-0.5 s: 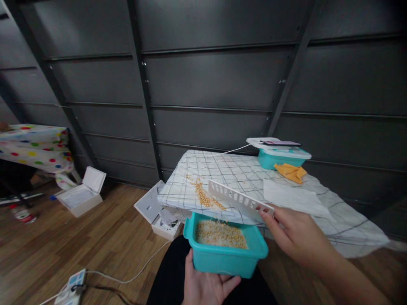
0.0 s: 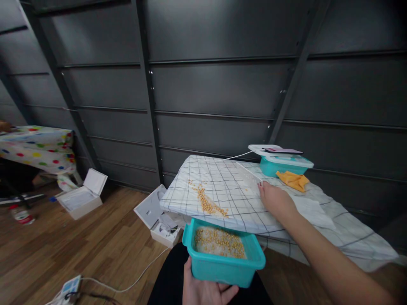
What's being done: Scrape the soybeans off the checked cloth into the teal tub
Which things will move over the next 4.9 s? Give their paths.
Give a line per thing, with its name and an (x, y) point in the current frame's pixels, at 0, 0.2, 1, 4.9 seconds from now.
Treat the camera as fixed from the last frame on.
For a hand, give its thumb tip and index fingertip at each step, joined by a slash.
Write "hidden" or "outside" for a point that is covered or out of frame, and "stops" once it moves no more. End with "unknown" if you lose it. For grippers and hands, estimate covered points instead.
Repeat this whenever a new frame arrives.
white slotted plastic plate: (247, 178) (245, 182) (223, 198) (233, 199)
pile of yellow soybeans: (207, 204) (207, 204) (207, 205) (223, 208)
left hand: (196, 254)/(223, 252) (195, 255)/(219, 251) (189, 254)/(215, 249) (195, 263)/(219, 257)
right hand: (260, 186)/(263, 190) (256, 189)/(259, 194) (231, 201)/(233, 212) (247, 206)/(252, 219)

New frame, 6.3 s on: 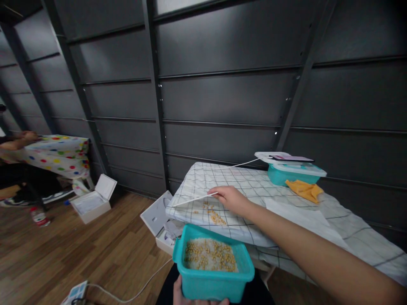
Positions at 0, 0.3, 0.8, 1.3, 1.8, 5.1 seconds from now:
teal plastic tub: (218, 266) (212, 263) (220, 268) (247, 280) (247, 280) outside
white slotted plastic plate: (194, 201) (199, 203) (214, 219) (233, 237) (252, 208) outside
pile of yellow soybeans: (216, 217) (216, 217) (219, 220) (232, 224) (246, 229) hidden
right hand: (215, 194)/(208, 196) (218, 193)/(213, 195) (233, 203)/(228, 205) (257, 218)/(250, 221) (272, 216)/(271, 223) outside/(272, 299)

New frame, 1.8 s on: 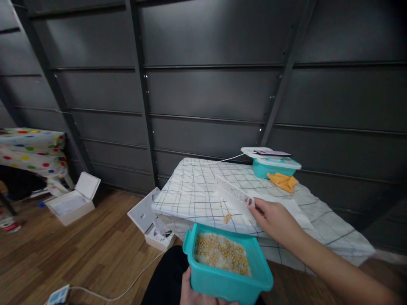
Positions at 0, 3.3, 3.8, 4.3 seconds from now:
teal plastic tub: (227, 264) (224, 296) (277, 273) (344, 244)
white slotted plastic plate: (234, 199) (227, 298) (281, 266) (344, 229)
right hand: (251, 205)/(250, 212) (253, 295)/(249, 279) unknown

